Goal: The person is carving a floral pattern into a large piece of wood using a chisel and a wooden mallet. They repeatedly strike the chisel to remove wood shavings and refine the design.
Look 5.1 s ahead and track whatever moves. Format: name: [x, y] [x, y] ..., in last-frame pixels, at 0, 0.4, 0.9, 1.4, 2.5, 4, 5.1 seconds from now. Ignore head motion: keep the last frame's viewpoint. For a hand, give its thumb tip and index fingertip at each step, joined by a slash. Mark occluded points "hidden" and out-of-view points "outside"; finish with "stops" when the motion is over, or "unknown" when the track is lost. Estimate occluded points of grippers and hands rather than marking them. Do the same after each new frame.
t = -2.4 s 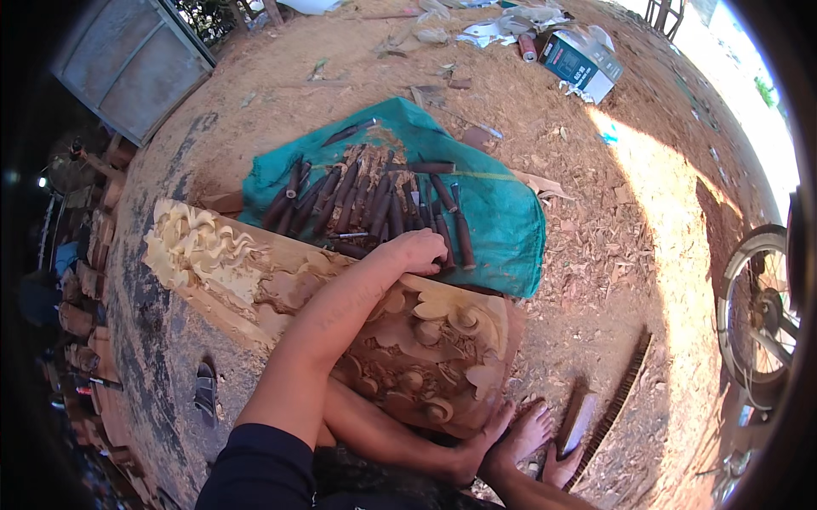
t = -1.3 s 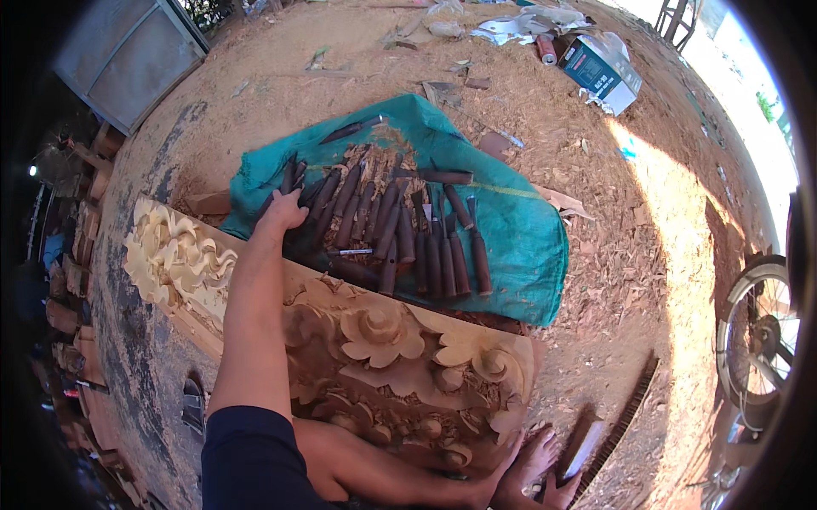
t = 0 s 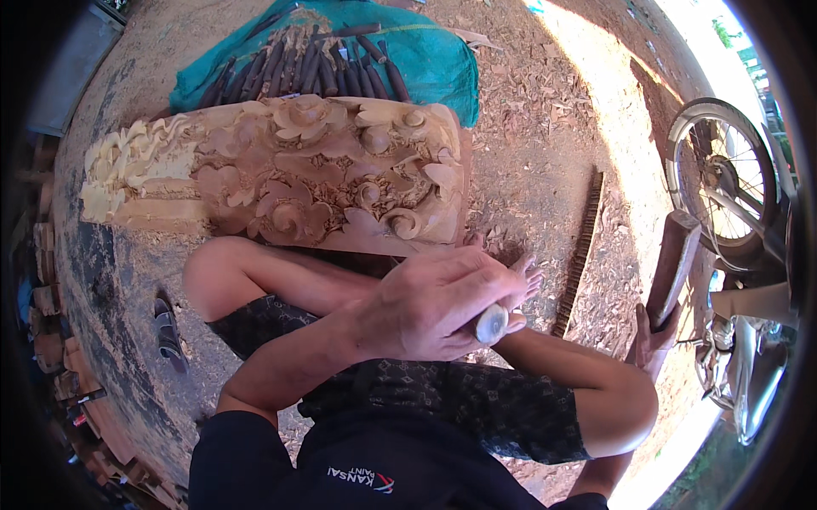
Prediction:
wooden mallet: [671, 272] [629, 381] [535, 413] [545, 417] [610, 425] [541, 435] [536, 406]
wide flat chisel: [489, 319] [458, 330] [455, 329] [457, 327] [451, 315] [460, 320] [460, 323]
left hand: [509, 323]/[507, 284] [502, 375]/[491, 355] [497, 371]/[451, 357] [499, 352]/[457, 350] [492, 333]/[456, 335] [496, 346]/[458, 344] [489, 352]/[457, 349]
right hand: [642, 310]/[670, 299] [624, 370]/[660, 351] [563, 373]/[580, 364] [567, 372]/[592, 358] [579, 382]/[620, 361] [557, 370]/[572, 366] [561, 365]/[572, 363]

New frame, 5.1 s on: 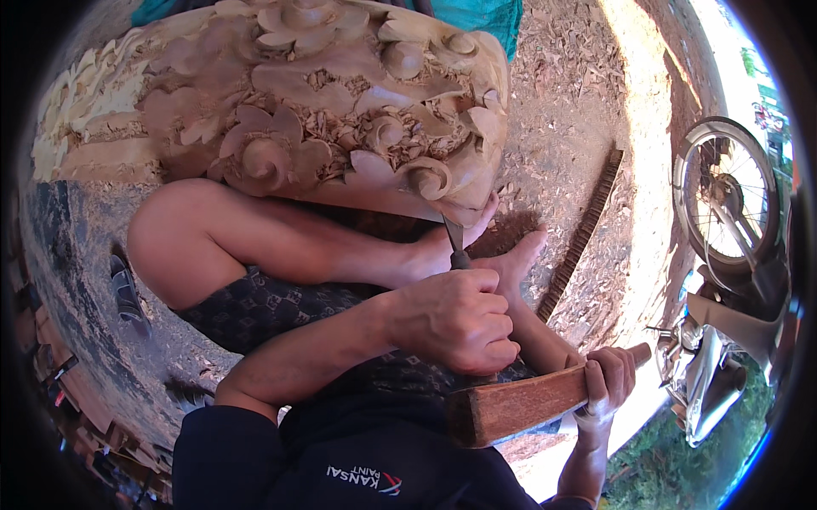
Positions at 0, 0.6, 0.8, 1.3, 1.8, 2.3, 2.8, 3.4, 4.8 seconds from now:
wooden mallet: [543, 400] [583, 441] [552, 382] [550, 352] [667, 414] [684, 440] [664, 440] [583, 275] [502, 395]
wide flat chisel: [468, 300] [473, 291] [472, 288] [472, 278] [484, 288] [487, 285] [484, 275] [419, 260] [433, 280]
left hand: [507, 346]/[475, 342] [516, 338]/[503, 332] [516, 336]/[500, 330] [516, 335]/[499, 323] [523, 341]/[514, 331] [528, 339]/[516, 327] [520, 320]/[516, 313] [482, 284]/[441, 284] [475, 326]/[439, 324]
right hand: [569, 356]/[589, 365] [579, 359]/[615, 365] [572, 355]/[603, 357] [557, 360]/[595, 336] [605, 373]/[630, 364] [608, 390]/[643, 374] [597, 376]/[637, 365] [577, 334]/[616, 293] [544, 384]/[551, 390]

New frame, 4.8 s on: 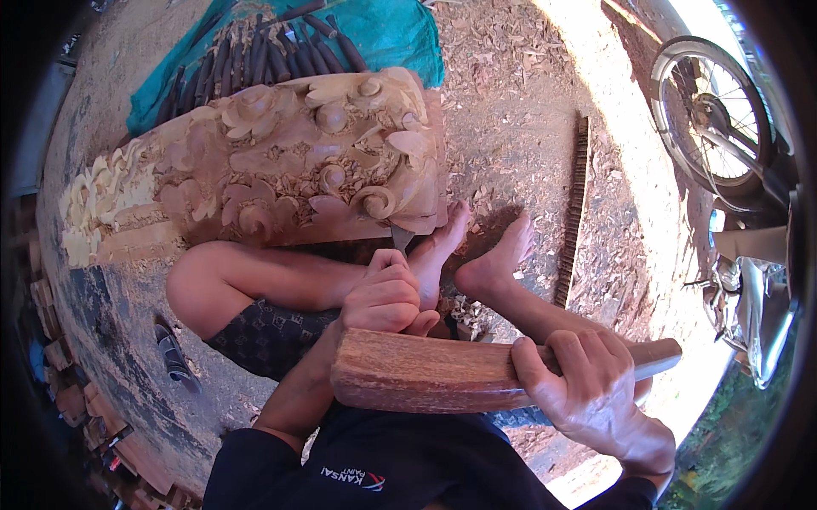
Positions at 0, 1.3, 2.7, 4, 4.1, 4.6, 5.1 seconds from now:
wooden mallet: [485, 374] [500, 382] [489, 372] [485, 376] [497, 380] [496, 381] [490, 391]
wide flat chisel: [397, 280] [412, 290] [410, 284] [404, 287] [403, 288] [405, 294] [399, 289]
left hand: [444, 313]/[412, 317] [462, 332]/[429, 331] [462, 301]/[433, 307] [445, 300]/[419, 311] [445, 302]/[417, 313] [449, 316]/[414, 327] [439, 302]/[411, 316]
right hand: [535, 359]/[529, 359] [543, 370]/[545, 345] [537, 348]/[537, 335] [538, 351]/[531, 341] stops

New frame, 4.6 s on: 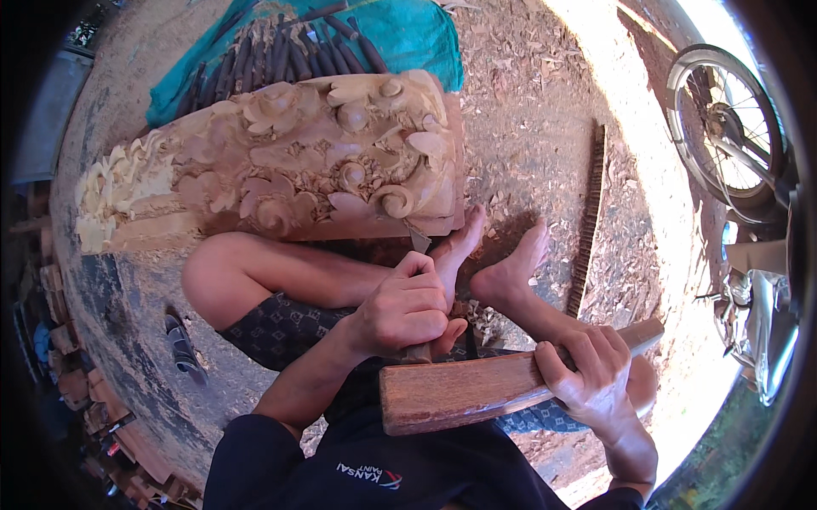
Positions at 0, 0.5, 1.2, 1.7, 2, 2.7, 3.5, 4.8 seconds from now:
wooden mallet: [504, 384] [498, 393] [497, 341] [444, 448] [546, 326] [516, 208] [514, 208] [593, 138]
wide flat chisel: [417, 293] [412, 288] [379, 267] [378, 274] [388, 363] [310, 41] [333, 75] hidden
narrow dark-handled chisel: hidden hidden hidden hidden hidden hidden [310, 88] [292, 242]
left hand: [460, 317]/[426, 327] [451, 303]/[423, 315] [421, 276]/[397, 290] [426, 269]/[405, 286] [424, 354]/[390, 363] [310, 55]/[324, 43] [328, 84]/[308, 70] [265, 220]/[258, 225]
right hand: [547, 361]/[542, 345] [542, 368]/[539, 349] [527, 335]/[516, 317] [499, 386]/[486, 387] [596, 321]/[610, 284] [512, 244]/[519, 218] [508, 241]/[513, 227] [600, 198]/[606, 136]

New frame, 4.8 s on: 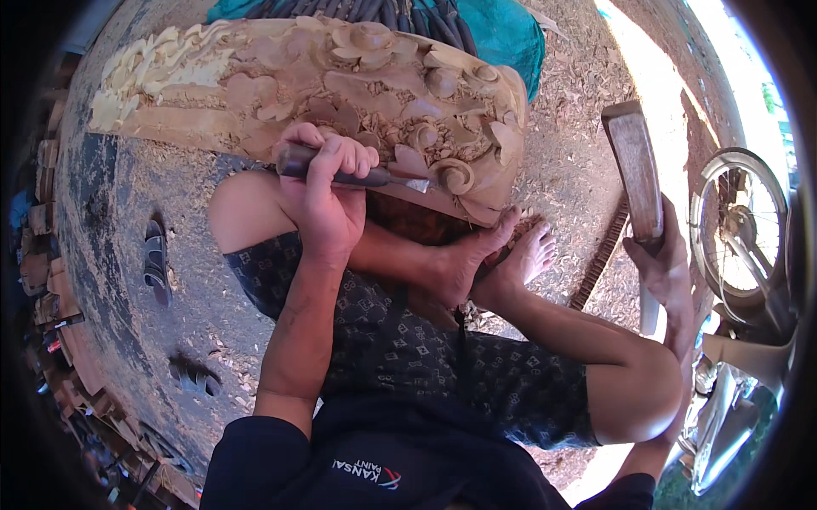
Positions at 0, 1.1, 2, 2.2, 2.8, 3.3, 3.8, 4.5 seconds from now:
wooden mallet: [637, 191] [518, 59] [458, 45] [346, 119] [361, 165] [361, 127] [433, 96] [569, 60]
narrow dark-handled chisel: [347, 171] [355, 171] [355, 186] [364, 190] [383, 204] [370, 194] [388, 172] [395, 152]
left hand: [329, 137]/[318, 140] [361, 129]/[351, 159] [350, 148]/[344, 167] [365, 152]/[358, 177] [376, 182]/[376, 184] [354, 161]/[361, 185] [396, 131]/[385, 149] [422, 116]/[410, 129]
right hand: [626, 244]/[648, 194] [550, 101]/[461, 4] [490, 103]/[381, 47] [479, 104]/[368, 58] [470, 134]/[364, 107] [515, 156]/[415, 104] [585, 131]/[505, 58] [595, 126]/[521, 46]

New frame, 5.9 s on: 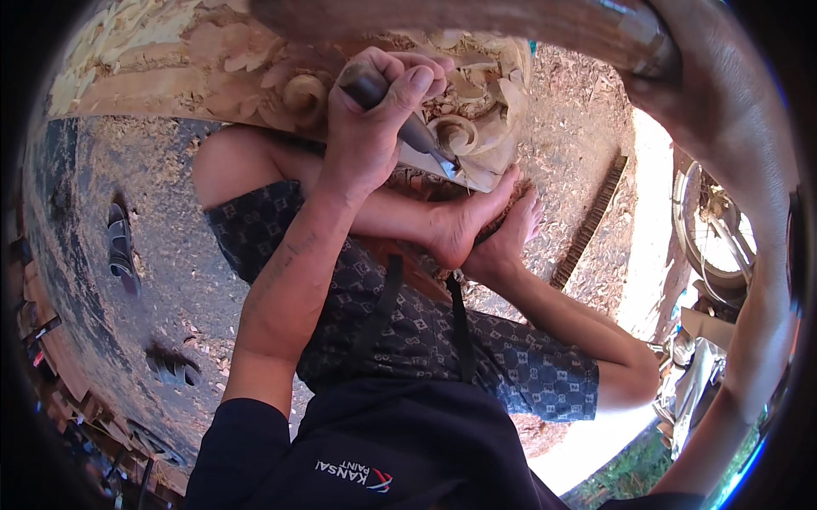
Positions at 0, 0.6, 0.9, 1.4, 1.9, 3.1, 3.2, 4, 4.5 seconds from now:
wooden mallet: [511, 23] [427, 50] [437, 80] [413, 99] [444, 125] [613, 292] [666, 324] [739, 286] [601, 298]
narrow dark-handled chisel: [400, 121] [389, 138] [400, 149] [402, 158] [445, 177] [509, 223] [513, 226] [513, 225] [466, 247]
left hand: [424, 75]/[421, 71] [400, 93]/[387, 89] [394, 109]/[371, 84] [384, 116]/[334, 86] [433, 135]/[411, 107] [575, 260]/[552, 241] [578, 246]/[540, 236] [584, 269]/[553, 255] [536, 269]/[524, 253]
right hand: [633, 102]/outside [613, 118]/[534, 7] [583, 130]/[489, 22] [606, 177]/[548, 55] [543, 148]/[429, 29] [635, 289]/[666, 256] [633, 291]/[673, 253] [669, 273]/[692, 245] [622, 275]/[649, 241]

